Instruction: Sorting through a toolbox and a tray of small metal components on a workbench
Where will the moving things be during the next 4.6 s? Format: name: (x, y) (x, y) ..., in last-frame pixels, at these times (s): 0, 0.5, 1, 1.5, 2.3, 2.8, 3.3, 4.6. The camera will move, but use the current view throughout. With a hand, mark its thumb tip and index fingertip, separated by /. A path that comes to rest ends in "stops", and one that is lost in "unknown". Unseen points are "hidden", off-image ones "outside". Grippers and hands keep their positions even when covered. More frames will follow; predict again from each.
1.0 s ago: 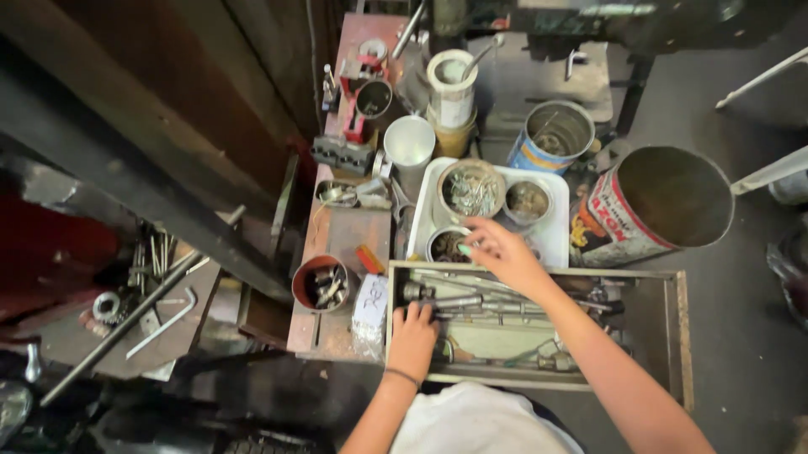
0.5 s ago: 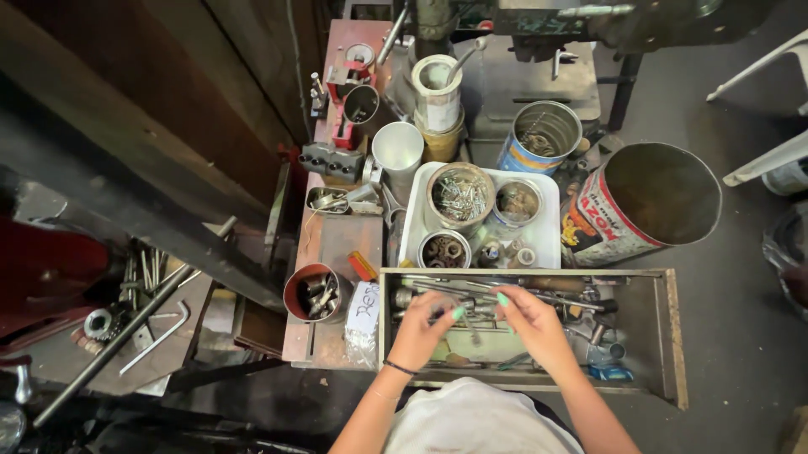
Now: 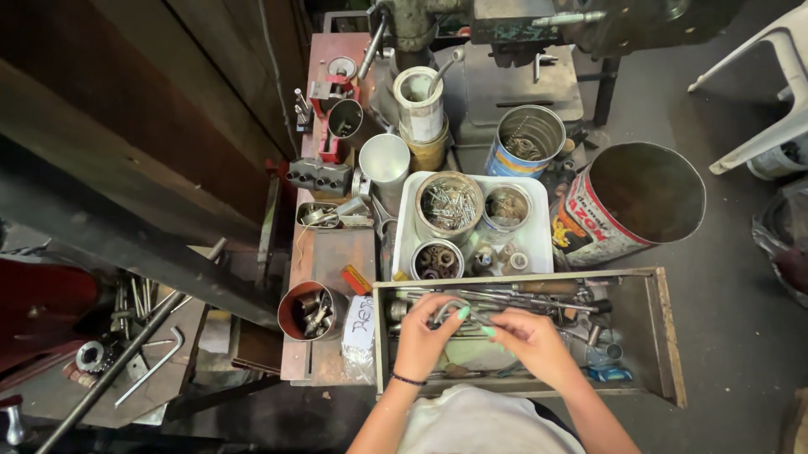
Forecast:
silver L-shaped hex key: (454, 310) (541, 298) (553, 304) (556, 302) (556, 302) (556, 302) (556, 302) hidden
small dark metal bit: hidden hidden hidden hidden hidden (483, 329) (452, 354) (365, 239)
left hand: (462, 313)/(461, 306) (403, 335)/(406, 321) (391, 341)/(396, 328) (384, 340)/(388, 328) (406, 332)/(416, 321) (467, 316)/(485, 320) (465, 350)/(461, 362) (373, 238)/(367, 255)
right hand: (490, 332)/(484, 328) (576, 313)/(570, 305) (571, 299)/(574, 291) (415, 360)/(410, 360) (446, 364)/(441, 353) (506, 340)/(500, 316) (561, 366)/(535, 357) (560, 294)/(550, 275)

